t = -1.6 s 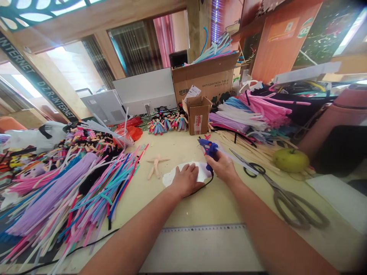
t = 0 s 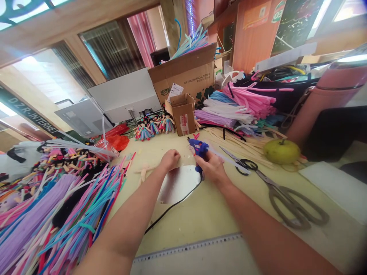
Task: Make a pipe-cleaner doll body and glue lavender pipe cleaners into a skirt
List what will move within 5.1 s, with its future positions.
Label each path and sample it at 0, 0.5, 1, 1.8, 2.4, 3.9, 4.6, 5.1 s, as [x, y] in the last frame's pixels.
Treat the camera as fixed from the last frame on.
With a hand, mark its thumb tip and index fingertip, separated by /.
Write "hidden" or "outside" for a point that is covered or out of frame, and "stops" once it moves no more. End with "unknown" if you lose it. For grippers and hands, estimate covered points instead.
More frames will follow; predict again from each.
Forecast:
left hand: [178, 157]/[178, 158] [174, 157]/[175, 155] [173, 155]/[172, 160] [171, 154]/[167, 160] [176, 159]/[178, 159] [175, 159]/[177, 159] [176, 158]/[178, 159] [173, 156]/[175, 157]

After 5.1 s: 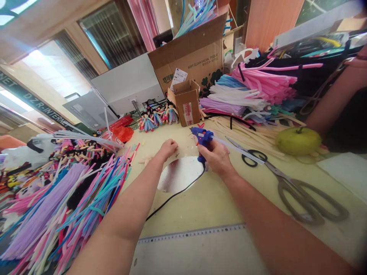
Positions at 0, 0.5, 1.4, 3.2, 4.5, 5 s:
left hand: [176, 147]/[178, 148] [179, 150]/[181, 150] [177, 147]/[177, 148] [194, 161]/[193, 159] [189, 156]/[189, 155] [194, 158]/[192, 158]

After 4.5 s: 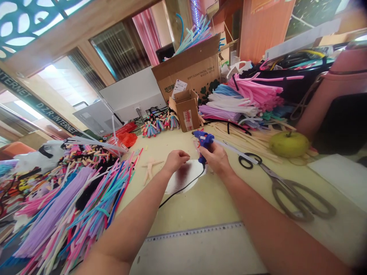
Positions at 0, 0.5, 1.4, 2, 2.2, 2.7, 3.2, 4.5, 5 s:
left hand: [189, 159]/[189, 158] [194, 161]/[192, 161] [158, 151]/[158, 152] [158, 156]/[159, 157] [158, 156]/[156, 161] [157, 161]/[159, 157] [157, 155]/[156, 162] [152, 153]/[152, 166] [157, 158]/[158, 163]

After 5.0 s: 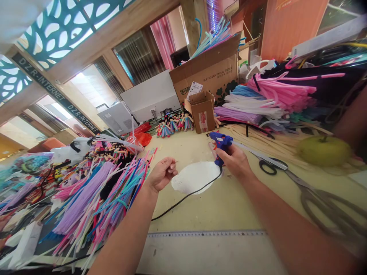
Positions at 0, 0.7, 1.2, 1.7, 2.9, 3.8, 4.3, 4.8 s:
left hand: [174, 158]/[175, 162] [180, 162]/[179, 163] [173, 157]/[169, 165] [177, 162]/[179, 161] [174, 162]/[172, 163] [173, 144]/[172, 148] [194, 86]/[193, 86] [184, 99]/[187, 94]

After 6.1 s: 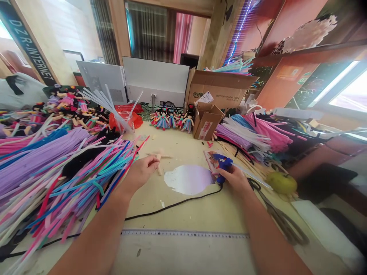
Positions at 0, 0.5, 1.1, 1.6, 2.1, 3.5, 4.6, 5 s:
beige pipe-cleaner doll body: [158, 160] [158, 160] [158, 160] [158, 160] [157, 160] [179, 168] [179, 163] [179, 162]
left hand: [157, 164]/[158, 166] [164, 173]/[164, 176] [156, 165]/[157, 168] [151, 163]/[151, 169] [151, 164]/[149, 167] [177, 178]/[176, 173] [174, 182]/[172, 180] [176, 182]/[174, 180]

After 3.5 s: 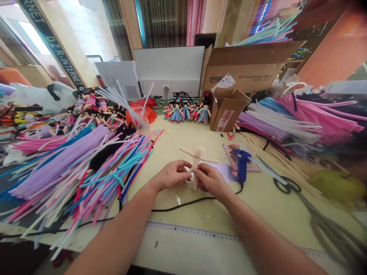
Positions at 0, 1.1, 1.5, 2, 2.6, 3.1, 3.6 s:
beige pipe-cleaner doll body: [196, 163] [195, 158] [196, 158] [183, 148] [212, 118] [226, 123] [231, 121]
left hand: [194, 175]/[192, 168] [190, 178]/[189, 176] [192, 178]/[190, 177] [183, 166]/[180, 167] [208, 133]/[208, 134] [219, 134]/[218, 134] [200, 138]/[198, 141]
right hand: [192, 168]/[194, 175] [195, 166]/[195, 167] [195, 165]/[195, 167] [199, 165]/[196, 161] [193, 175]/[188, 176] stops

